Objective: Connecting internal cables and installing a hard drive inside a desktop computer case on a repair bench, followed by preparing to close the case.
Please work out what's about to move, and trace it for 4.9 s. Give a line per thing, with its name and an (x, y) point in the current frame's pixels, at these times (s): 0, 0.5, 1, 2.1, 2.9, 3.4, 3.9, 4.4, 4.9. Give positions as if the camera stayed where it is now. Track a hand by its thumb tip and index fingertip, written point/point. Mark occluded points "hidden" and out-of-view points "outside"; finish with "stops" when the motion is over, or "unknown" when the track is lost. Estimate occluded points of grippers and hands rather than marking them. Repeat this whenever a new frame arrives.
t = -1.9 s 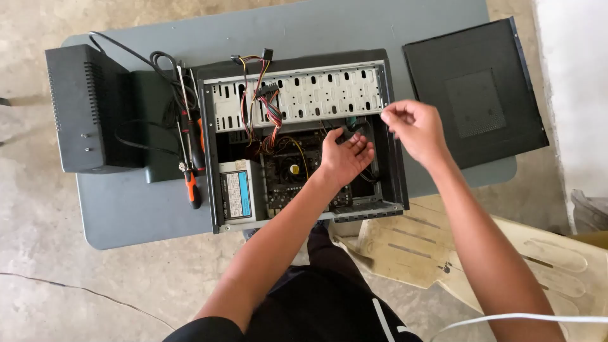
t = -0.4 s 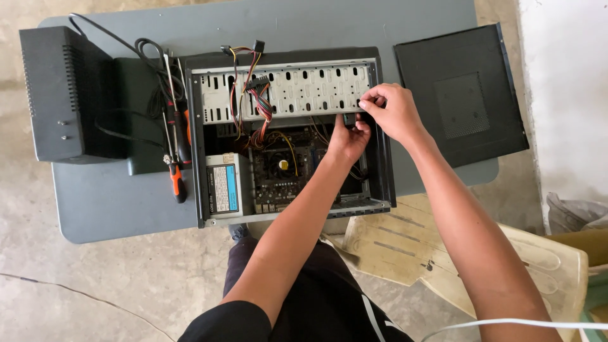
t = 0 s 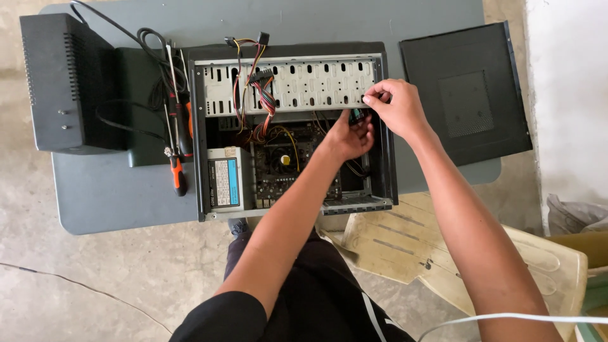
hard drive: (355, 118) (345, 123) (346, 154) (354, 146) (363, 152) (356, 151) (363, 133) (355, 133) (354, 128)
left hand: (347, 105)/(366, 121) (336, 113)/(349, 123) (332, 168)/(349, 183) (364, 170)/(359, 138) (372, 140)/(374, 156) (377, 128)/(371, 150) (352, 126)/(357, 133) (351, 119)/(354, 122) (345, 107)/(359, 125)
right hand: (366, 101)/(367, 97) (368, 99)/(368, 96) (395, 98)/(393, 98) (422, 115)/(415, 114) (381, 91)/(370, 105) (402, 123)/(399, 126) (394, 123)/(396, 122) (371, 135)/(372, 133) (365, 135)/(365, 135)

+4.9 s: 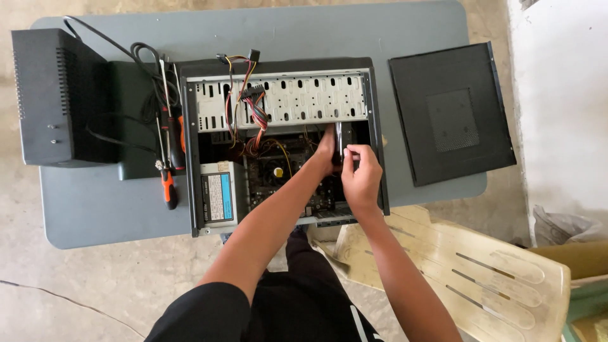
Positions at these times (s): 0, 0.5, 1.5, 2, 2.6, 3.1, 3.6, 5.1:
hard drive: (340, 140) (341, 140) (344, 128) (348, 126) (346, 126) (345, 126) (345, 126) hidden
long screwdriver with orange and black handle: (165, 177) (165, 177) (165, 177) (165, 177) (165, 177) (165, 177) (165, 177) (312, 174)
left hand: (331, 120)/(346, 137) (333, 128)/(347, 142) (329, 120)/(353, 128) (343, 112)/(349, 118) (340, 116)/(349, 121) (342, 117)/(350, 121) (342, 119)/(350, 123) (288, 213)/(300, 197)
right hand: (349, 148)/(349, 147) (350, 151)/(350, 150) (354, 143)/(354, 140) (353, 142)/(356, 138) (354, 108)/(352, 103) (348, 111)/(347, 107) (348, 108)/(347, 105) (280, 211)/(265, 191)

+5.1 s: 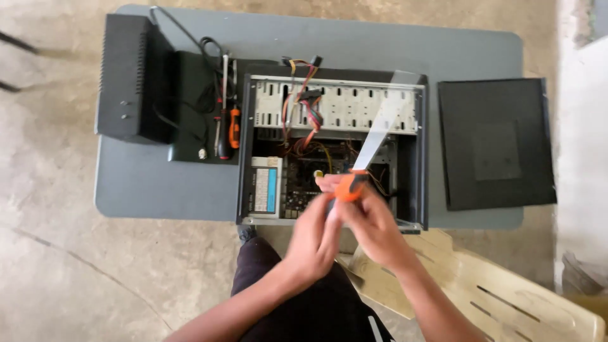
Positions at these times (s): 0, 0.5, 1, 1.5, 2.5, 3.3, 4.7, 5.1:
long screwdriver with orange and black handle: (357, 177) (502, 144) (474, 142) (471, 127) (456, 105) (461, 100) (463, 107) (456, 114)
left hand: (339, 207)/(347, 195) (378, 126)/(400, 126) (389, 136)/(398, 128) (384, 134)/(398, 134) (388, 133)/(401, 133) (390, 132)/(404, 128) (387, 132)/(404, 130) (233, 132)/(246, 136)
right hand: (339, 203)/(323, 183) (513, 160)/(505, 138) (478, 151)/(473, 135) (476, 125)/(475, 132) (465, 122)/(467, 92) (486, 101)/(481, 96) (453, 89)/(507, 111) (458, 101)/(499, 130)

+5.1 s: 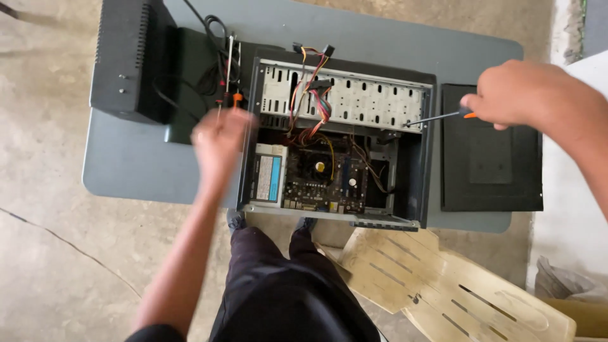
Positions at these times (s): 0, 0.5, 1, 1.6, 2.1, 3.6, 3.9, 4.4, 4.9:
long screwdriver with orange and black handle: (465, 113) (466, 113) (497, 146) (430, 178) (433, 192) stops
black SATA data cable: (167, 101) (166, 84) (311, 68) (403, 93) (419, 109) (380, 191) (362, 168) (353, 158) (362, 155)
left hand: (240, 113)/(252, 119) (180, 102)/(190, 111) (233, 120)/(246, 123) (363, 124)/(372, 133) (413, 150)/(425, 142) (356, 151)/(345, 146) (348, 155)/(342, 139) (370, 140)/(359, 136) (372, 149)/(359, 142)
right hand: (470, 100)/(507, 131) (467, 136)/(479, 104) (522, 144)/(509, 172) (467, 188)/(450, 195) (392, 209)/(381, 195) (391, 154)/(395, 145) (363, 142)/(367, 143) (371, 145)/(370, 144) (370, 139)/(370, 149)

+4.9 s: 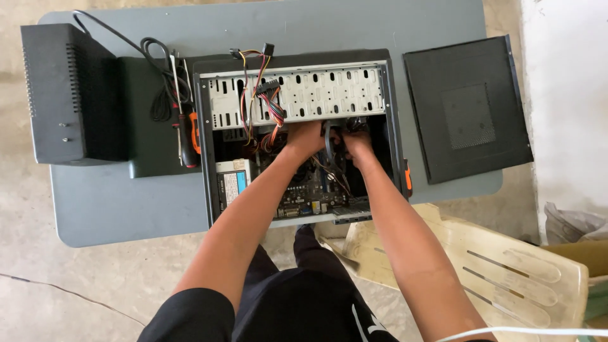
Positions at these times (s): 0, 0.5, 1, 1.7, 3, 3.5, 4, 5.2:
black SATA data cable: (330, 147) (329, 150) (331, 145) (337, 146) (332, 145) (334, 144) (341, 174) (342, 172)
left hand: (336, 140)/(324, 135) (345, 131)/(333, 128) (345, 131)/(334, 129) (341, 128)/(331, 128) (341, 127)/(334, 130) (341, 124)/(336, 127) (319, 163)/(333, 146) (353, 142)/(351, 139)
right hand: (337, 128)/(341, 137) (338, 134)/(337, 137) (340, 128)/(340, 139) (336, 132)/(337, 139) (341, 127)/(338, 134) (339, 129)/(340, 136) (371, 139)/(360, 144) (359, 152)/(360, 147)

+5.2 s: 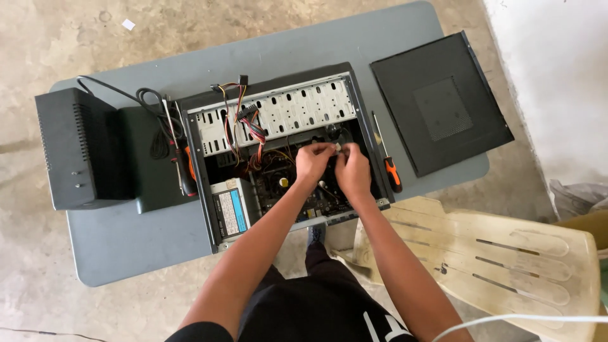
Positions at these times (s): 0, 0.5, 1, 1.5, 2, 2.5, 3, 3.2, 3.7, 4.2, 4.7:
black SATA data cable: (331, 176) (331, 168) (339, 154) (336, 152) (336, 152) (334, 153) (323, 154) (316, 157) hidden hidden hidden
multicolored motherboard power cable bundle: (255, 128) (255, 128) (255, 128) (255, 128) (255, 128) (255, 128) (255, 128) (255, 128) (255, 128) (287, 163) (292, 147)
left hand: (336, 146)/(334, 144) (337, 144)/(336, 142) (343, 125)/(320, 130) (351, 124)/(330, 131) (352, 123)/(335, 131) (352, 126)/(330, 129) (284, 194)/(287, 186) (255, 220)/(259, 213) (270, 164)/(248, 146) (289, 183)/(284, 162) (285, 182)/(274, 160)
right hand: (342, 154)/(342, 149) (339, 149)/(345, 142) (347, 138)/(340, 140) (346, 140)/(340, 142) (343, 139)/(339, 142) (342, 137)/(336, 139) (324, 159)/(330, 154) (317, 164)/(328, 157) (314, 168)/(316, 169) (300, 178)/(284, 156) (280, 145)/(281, 140)

